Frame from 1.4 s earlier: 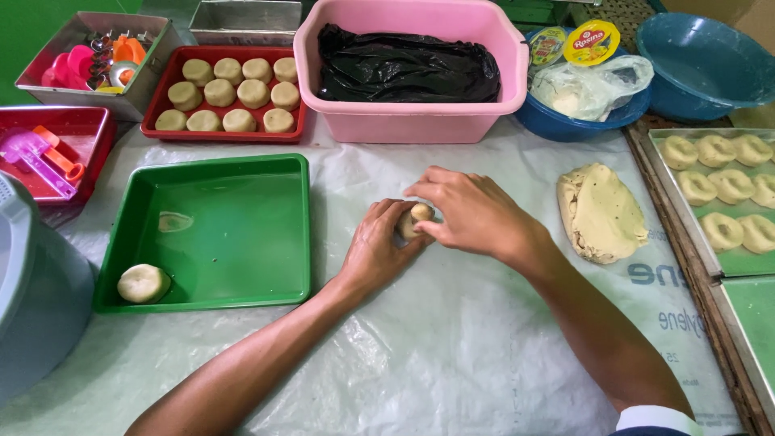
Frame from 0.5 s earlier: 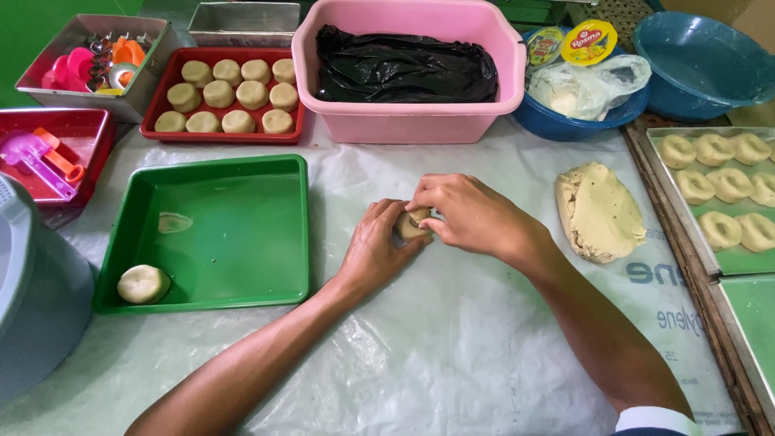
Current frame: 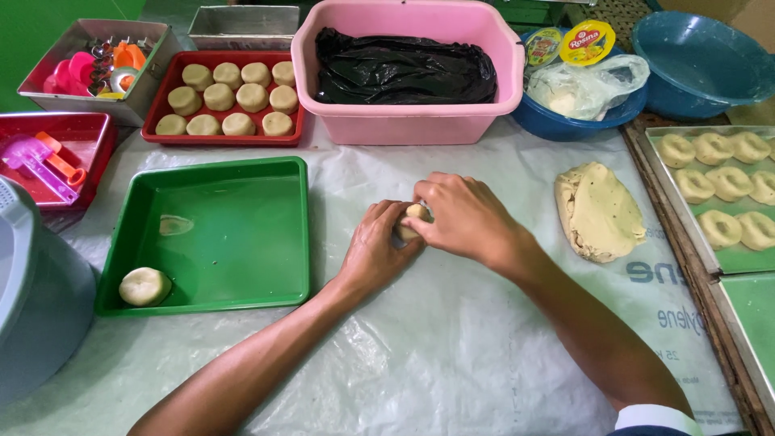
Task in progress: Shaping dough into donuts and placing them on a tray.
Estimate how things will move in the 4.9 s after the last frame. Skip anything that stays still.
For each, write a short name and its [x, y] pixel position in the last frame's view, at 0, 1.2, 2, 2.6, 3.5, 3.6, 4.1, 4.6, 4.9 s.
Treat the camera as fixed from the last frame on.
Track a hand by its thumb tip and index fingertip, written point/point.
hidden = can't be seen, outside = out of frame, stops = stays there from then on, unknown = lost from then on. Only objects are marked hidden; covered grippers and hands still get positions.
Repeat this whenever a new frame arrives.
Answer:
metal piping tip with dough plug: [415, 217] [416, 215] [459, 195] [457, 198] [458, 209] [460, 212] [458, 222] stops
left hand: [421, 244]/[413, 211] [422, 242]/[404, 187] [423, 244]/[427, 207] [416, 243]/[432, 207] [421, 248]/[426, 215] [422, 247]/[423, 219] [425, 249]/[429, 206] [421, 252]/[427, 211] [426, 252]/[425, 219]
right hand: [414, 219]/[423, 209] [411, 213]/[417, 203] [455, 194]/[462, 179] [454, 196]/[458, 182] [462, 202]/[459, 203] [465, 201]/[465, 205] [465, 214]/[466, 218] [464, 211]/[459, 214] [459, 211]/[468, 213]

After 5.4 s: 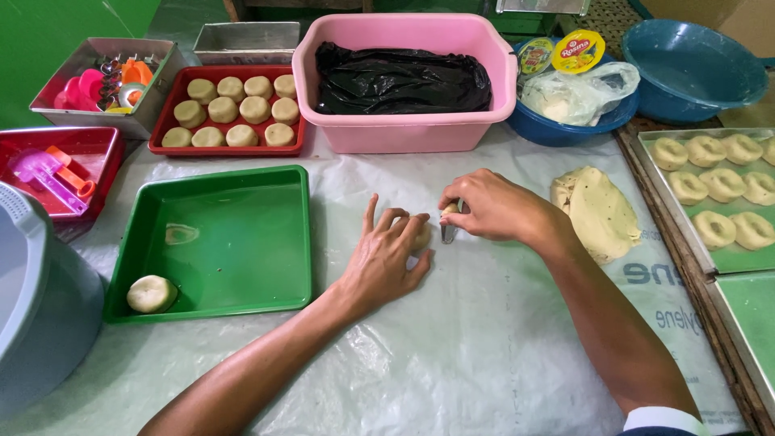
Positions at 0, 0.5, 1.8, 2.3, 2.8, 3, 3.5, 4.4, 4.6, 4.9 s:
round dough piece: [419, 236] [415, 233] [554, 131] outside outside outside outside hidden hidden hidden
left hand: [424, 252]/[426, 216] [397, 227]/[393, 218] [496, 145]/[484, 113] [720, 349]/[764, 310] [734, 391]/[771, 350] [723, 391]/[756, 350] [656, 369]/[686, 320] [364, 267]/[363, 249] [358, 264]/[345, 255] [358, 271]/[354, 258]
right hand: [451, 215]/[455, 219] [444, 225]/[454, 222] [558, 125]/[546, 108] outside outside outside outside [309, 218]/[303, 220] [239, 245]/[237, 243] [163, 282]/[157, 253]

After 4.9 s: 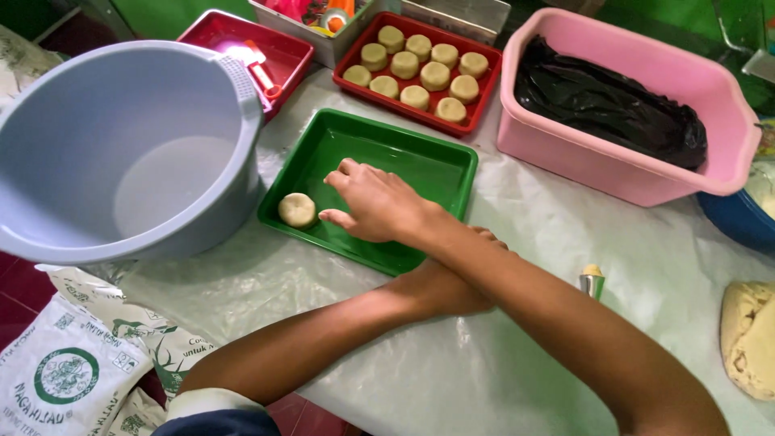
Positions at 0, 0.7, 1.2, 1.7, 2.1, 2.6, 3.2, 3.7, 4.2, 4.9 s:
round dough piece: [297, 210] [294, 209] [296, 225] [394, 221] [605, 250] [584, 247] [582, 275] [577, 273] [573, 282] [570, 283]
metal piping tip with dough plug: [591, 283] [591, 283] [591, 283] [591, 283] [591, 283] [591, 283] [619, 274] [609, 261] [603, 269] [602, 283]
left hand: [505, 290]/[494, 271] [506, 277]/[495, 280] [501, 283]/[495, 285] [506, 299]/[491, 282] [543, 256]/[544, 232] [594, 255]/[580, 222] [587, 303]/[594, 259] [588, 302]/[579, 264] [585, 308]/[581, 269] [571, 311]/[575, 275]
right hand: [329, 216]/[329, 186] [291, 222]/[295, 193] [302, 239]/[295, 207] [395, 226]/[391, 203] [623, 248]/[615, 220] [628, 271]/[624, 251] [620, 287]/[637, 273] [620, 271]/[629, 245] [620, 281]/[617, 257] [624, 292]/[607, 278]

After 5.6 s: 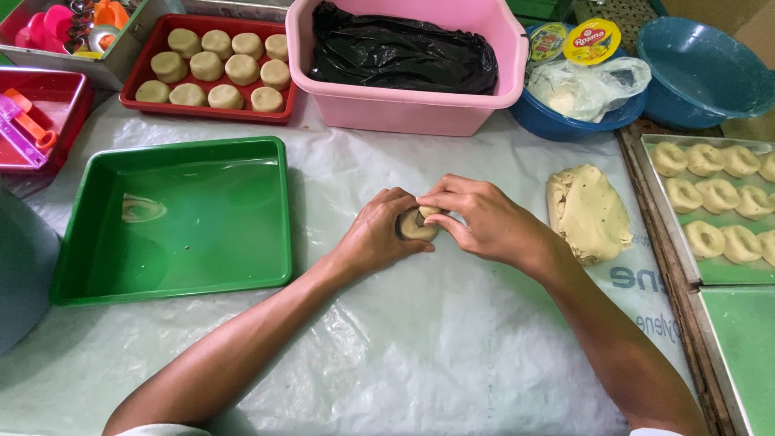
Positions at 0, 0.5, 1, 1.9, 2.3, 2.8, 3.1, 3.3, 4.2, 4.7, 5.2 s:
metal piping tip with dough plug: [427, 216] [424, 212] [426, 213] [424, 217] [422, 217] [425, 220] [425, 210] [425, 217] [472, 193] stops
left hand: [428, 253]/[420, 214] [427, 249]/[423, 194] [428, 250]/[417, 192] [430, 248]/[419, 187] [428, 246]/[418, 185] [429, 246]/[420, 184] [432, 247]/[419, 184] [433, 246]/[420, 182] [429, 241]/[443, 205] stops
right hand: [429, 219]/[425, 213] [422, 216]/[419, 196] [427, 209]/[426, 200] [422, 221]/[428, 201] [423, 222]/[430, 215] [427, 227]/[424, 220] [420, 213]/[429, 203] [425, 224]/[423, 213] [472, 195]/[482, 181] stops

